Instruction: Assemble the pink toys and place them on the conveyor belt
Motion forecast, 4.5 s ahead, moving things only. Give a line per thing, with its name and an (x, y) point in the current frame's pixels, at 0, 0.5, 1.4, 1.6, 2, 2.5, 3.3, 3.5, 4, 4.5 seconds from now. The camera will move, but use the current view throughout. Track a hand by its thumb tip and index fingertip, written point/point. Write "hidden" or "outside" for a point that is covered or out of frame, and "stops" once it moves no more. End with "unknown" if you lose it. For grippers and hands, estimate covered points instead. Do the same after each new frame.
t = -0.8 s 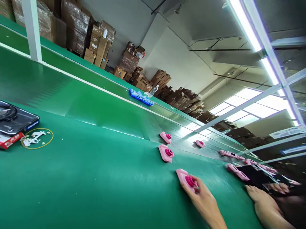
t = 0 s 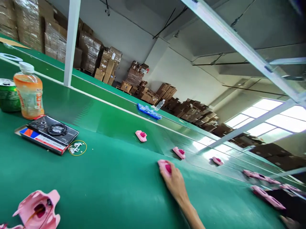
pink toy camera: (165, 168) (93, 114) (102, 130) stops
pink toy camera: (36, 213) (36, 213) (91, 217) (92, 212) outside outside outside outside outside outside
right hand: (160, 166)/(160, 161) (85, 118)/(91, 112) outside outside outside outside unknown

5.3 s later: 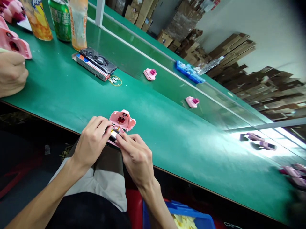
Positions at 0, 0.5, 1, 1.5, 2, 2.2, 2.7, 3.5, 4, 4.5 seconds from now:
pink toy camera: (120, 127) (120, 128) (119, 129) (124, 134) (126, 125) (118, 118) (125, 137) (117, 121) (114, 108) (116, 110)
left hand: (111, 126)/(113, 129) (113, 133)/(116, 129) (112, 142)/(119, 135) (115, 144)/(126, 135) (119, 137)/(134, 130) (98, 102)/(113, 97) (108, 110)/(121, 111) (100, 105)/(110, 99) (108, 106)/(106, 83) (108, 102)/(108, 86)
right hand: (120, 141)/(113, 136) (116, 149)/(113, 139) (121, 145)/(120, 139) (110, 111)/(120, 114) (131, 118)/(116, 117) (124, 107)/(109, 90) (136, 125)/(120, 118) (123, 111)/(118, 108) (111, 88)/(132, 101) (102, 80)/(134, 102)

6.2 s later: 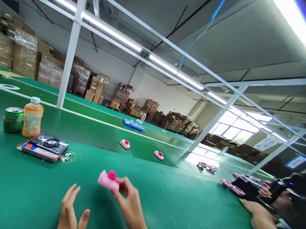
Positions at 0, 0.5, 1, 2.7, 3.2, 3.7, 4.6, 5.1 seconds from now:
pink toy camera: (125, 144) (125, 144) (117, 161) (101, 220) (141, 157) (134, 163) stops
pink toy camera: (109, 181) (116, 147) stops
pink toy camera: hidden hidden (37, 217) (37, 217) (37, 217) (37, 217) outside outside
yellow adhesive backing paper: hidden hidden outside outside outside (21, 208) outside outside
right hand: (110, 186)/(110, 184) (120, 140)/(124, 137) (118, 170)/(118, 156) outside/(95, 193) (139, 151)/(143, 147) unknown

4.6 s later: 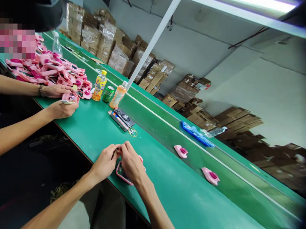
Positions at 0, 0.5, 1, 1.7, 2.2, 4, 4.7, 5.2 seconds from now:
pink toy camera: (127, 172) (127, 169) (129, 169) (131, 169) (130, 168) (136, 150) (151, 163) (157, 168)
yellow adhesive backing paper: (134, 179) (150, 204) hidden hidden hidden hidden hidden hidden
left hand: (118, 152)/(124, 147) (123, 151)/(121, 141) (131, 169)/(133, 156) (125, 167)/(133, 165) (125, 164)/(125, 170) (95, 111)/(95, 115) (134, 154)/(132, 145) (136, 151)/(136, 148)
right hand: (122, 151)/(119, 154) (137, 189)/(128, 181) unknown

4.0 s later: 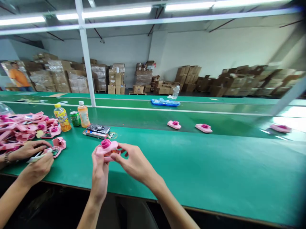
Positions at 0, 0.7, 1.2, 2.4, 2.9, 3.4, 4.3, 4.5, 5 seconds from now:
pink toy camera: (108, 149) (117, 152) (123, 152) (145, 118) (139, 117) (149, 122) stops
left hand: (53, 144)/(58, 146) (106, 153)/(107, 147) (110, 150)/(113, 147) (132, 157)/(131, 156) unknown

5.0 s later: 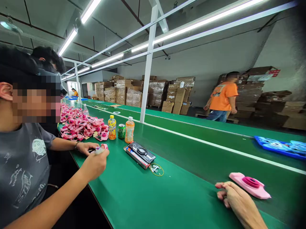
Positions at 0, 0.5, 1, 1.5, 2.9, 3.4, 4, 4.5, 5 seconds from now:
pink toy camera: (99, 150) (118, 183) outside outside outside outside outside outside outside
right hand: (217, 183)/(215, 188) (197, 182)/(194, 191) outside/(150, 219) (143, 220)/(141, 211) unknown

